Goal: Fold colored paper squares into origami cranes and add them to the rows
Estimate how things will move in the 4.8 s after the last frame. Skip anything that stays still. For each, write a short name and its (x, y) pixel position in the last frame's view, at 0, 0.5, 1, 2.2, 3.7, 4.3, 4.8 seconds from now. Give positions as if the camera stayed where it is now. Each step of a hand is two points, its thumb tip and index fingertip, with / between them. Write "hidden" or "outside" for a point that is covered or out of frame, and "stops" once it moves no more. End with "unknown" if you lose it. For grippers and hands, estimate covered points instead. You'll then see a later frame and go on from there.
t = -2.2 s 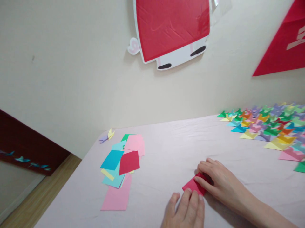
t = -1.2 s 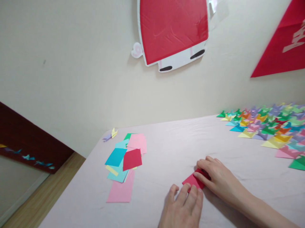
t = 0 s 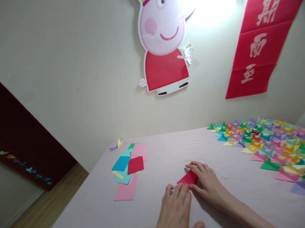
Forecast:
red origami paper: (189, 179) (188, 181) (190, 187) (189, 181) stops
left hand: (205, 226)/(190, 193) (197, 226)/(182, 198) (192, 208)/(183, 168) (190, 201)/(193, 189) (192, 201)/(192, 184) (190, 195)/(192, 187) (204, 219)/(190, 188)
right hand: (192, 183)/(185, 169) (198, 170)/(191, 167) (195, 178)/(195, 183) (191, 173)/(194, 179) (192, 172)/(194, 178) (192, 173)/(192, 177) (198, 183)/(187, 174)

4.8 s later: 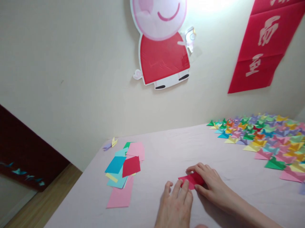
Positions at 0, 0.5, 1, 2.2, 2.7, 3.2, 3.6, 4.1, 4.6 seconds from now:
red origami paper: (191, 182) (185, 182) (186, 171) (179, 172) (180, 180) (184, 176) (184, 176) (183, 175) (185, 163)
left hand: (207, 226)/(191, 190) (194, 220)/(178, 193) (181, 185)/(171, 158) (178, 165)/(175, 157) (177, 165)/(172, 156) (182, 171)/(184, 172) (182, 169)/(183, 172) (181, 169)/(182, 173) (184, 170)/(182, 178)
right hand: (199, 185)/(187, 175) (211, 188)/(192, 171) (186, 171)/(191, 173) (189, 171)/(185, 172) (185, 180)/(184, 183) (187, 172)/(189, 177) (186, 172)/(188, 177) (186, 171)/(186, 171) (191, 164)/(194, 169)

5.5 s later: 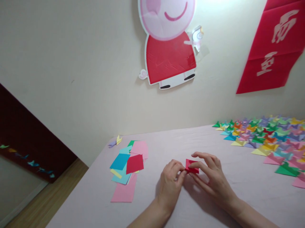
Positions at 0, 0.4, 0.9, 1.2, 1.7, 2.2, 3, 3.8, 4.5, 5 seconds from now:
red origami paper: (192, 167) (189, 169) (190, 176) (189, 177) (185, 172) (188, 182) stops
left hand: (185, 171)/(188, 174) (187, 172)/(190, 175) (186, 171)/(187, 176) (187, 171)/(187, 174) (190, 172)/(190, 177) (185, 189)/(185, 194) (198, 224)/(191, 196) (197, 223)/(191, 188) (196, 223)/(189, 191) (199, 224)/(191, 188)
right hand: (194, 170)/(189, 168) (191, 170)/(192, 173) (189, 171)/(191, 174) (188, 170)/(191, 176) (188, 170)/(190, 173) (188, 173)/(191, 180) (189, 170)/(187, 168) (193, 183)/(194, 188) (191, 179)/(194, 183) (190, 178)/(194, 183)

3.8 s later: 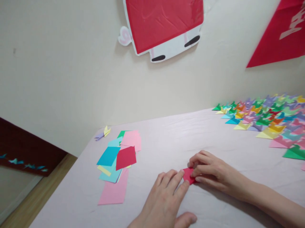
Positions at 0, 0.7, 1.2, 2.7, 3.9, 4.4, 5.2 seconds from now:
left hand: (198, 222)/(191, 182) (198, 222)/(189, 185) (200, 222)/(191, 182) (202, 223)/(193, 184) (190, 183)/(192, 189) (191, 186)/(192, 187) (188, 177)/(187, 182)
right hand: (194, 178)/(194, 182) (190, 171)/(195, 177) (190, 171)/(194, 177) (201, 166)/(193, 161) (196, 183)/(195, 186) (195, 178)/(196, 185) (196, 177)/(198, 184)

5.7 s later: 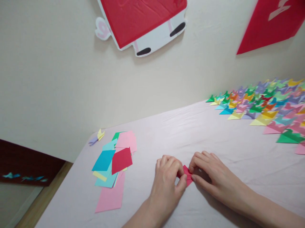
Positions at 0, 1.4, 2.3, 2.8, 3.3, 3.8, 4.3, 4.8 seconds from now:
red origami paper: (187, 175) (181, 176) (180, 178) (183, 174) (188, 178) (187, 176) (187, 174) (187, 173)
left hand: (184, 175)/(183, 180) (180, 180)/(185, 175) (178, 183)/(177, 169) (180, 171)/(183, 171) (186, 198)/(190, 188) (186, 199)/(190, 195) (188, 199)/(192, 185) (188, 199)/(192, 182)
right hand: (194, 173)/(193, 178) (189, 175)/(187, 178) (189, 182)/(190, 185) (190, 176)/(191, 181) (195, 181)/(195, 184) (190, 171)/(195, 179) (190, 170)/(194, 176) (190, 169)/(193, 176)

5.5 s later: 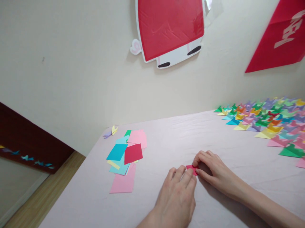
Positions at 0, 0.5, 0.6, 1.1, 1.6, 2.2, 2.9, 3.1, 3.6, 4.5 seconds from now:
red origami paper: (192, 170) (194, 170) (194, 171) (194, 177) (197, 178) (195, 179) (192, 174) stops
left hand: (194, 191)/(198, 176) (194, 191)/(197, 177) (193, 192)/(197, 179) (204, 203)/(200, 178) (203, 200)/(200, 178) (194, 184)/(196, 183) (189, 175)/(190, 178) (187, 175)/(189, 178) (186, 175)/(188, 177) (187, 176)/(190, 175)
right hand: (197, 168)/(195, 170) (204, 171)/(196, 167) (207, 170)/(197, 166) (196, 168)/(196, 173) (204, 175)/(196, 170) (202, 179)/(197, 179) (194, 173)/(197, 179) (195, 171)/(198, 177) (196, 171)/(199, 177) (197, 175)/(192, 175)

